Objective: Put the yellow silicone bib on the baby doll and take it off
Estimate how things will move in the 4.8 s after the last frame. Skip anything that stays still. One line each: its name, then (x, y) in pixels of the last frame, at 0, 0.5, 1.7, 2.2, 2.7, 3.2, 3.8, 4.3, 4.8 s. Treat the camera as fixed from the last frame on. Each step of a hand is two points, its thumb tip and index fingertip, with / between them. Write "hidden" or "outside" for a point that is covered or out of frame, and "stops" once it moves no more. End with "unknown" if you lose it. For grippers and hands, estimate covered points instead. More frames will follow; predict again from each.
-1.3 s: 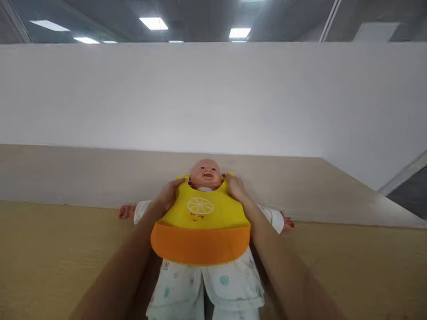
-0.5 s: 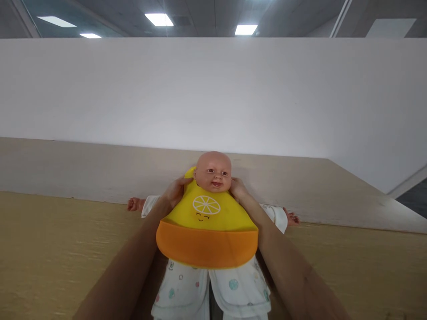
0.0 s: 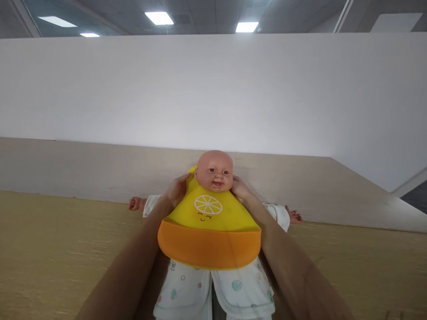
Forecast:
yellow silicone bib with orange pocket: (209, 224) (209, 225) (210, 227) (211, 227) (213, 227) (214, 229) (216, 229) (218, 229) (220, 229)
left hand: (193, 176)/(203, 171) (195, 174)/(205, 172) (199, 188)/(201, 171) (196, 187)/(188, 164) (197, 180)/(196, 172) (198, 183)/(195, 172) (194, 174)/(191, 180) (197, 178)/(194, 173) (200, 177)/(197, 173)

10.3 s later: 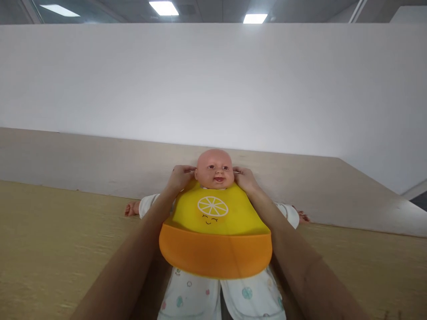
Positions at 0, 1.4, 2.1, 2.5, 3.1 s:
yellow silicone bib with orange pocket: (214, 228) (211, 219) (210, 203) (211, 204) (211, 212)
left hand: (197, 174)/(200, 173) (193, 181)/(194, 180) (191, 184)/(189, 184) (173, 188)/(178, 185) (167, 239)/(173, 218)
right hand: (229, 176)/(225, 174) (230, 183)/(226, 178) (235, 185)/(233, 176) (234, 187)/(232, 180) (261, 249)/(248, 229)

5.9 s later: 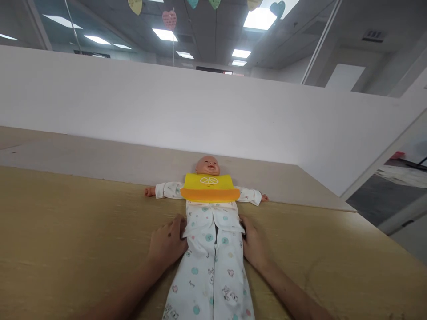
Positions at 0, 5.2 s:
right hand: (236, 233)/(233, 218) (244, 192)/(242, 188)

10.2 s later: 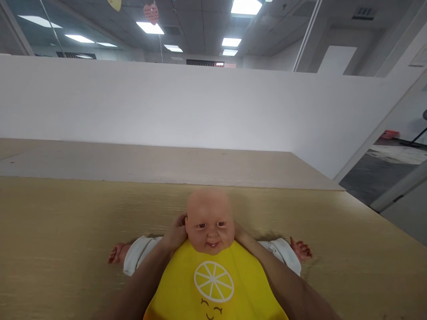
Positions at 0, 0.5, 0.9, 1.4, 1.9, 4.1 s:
yellow silicone bib with orange pocket: hidden hidden hidden (209, 296) (207, 290) (263, 262)

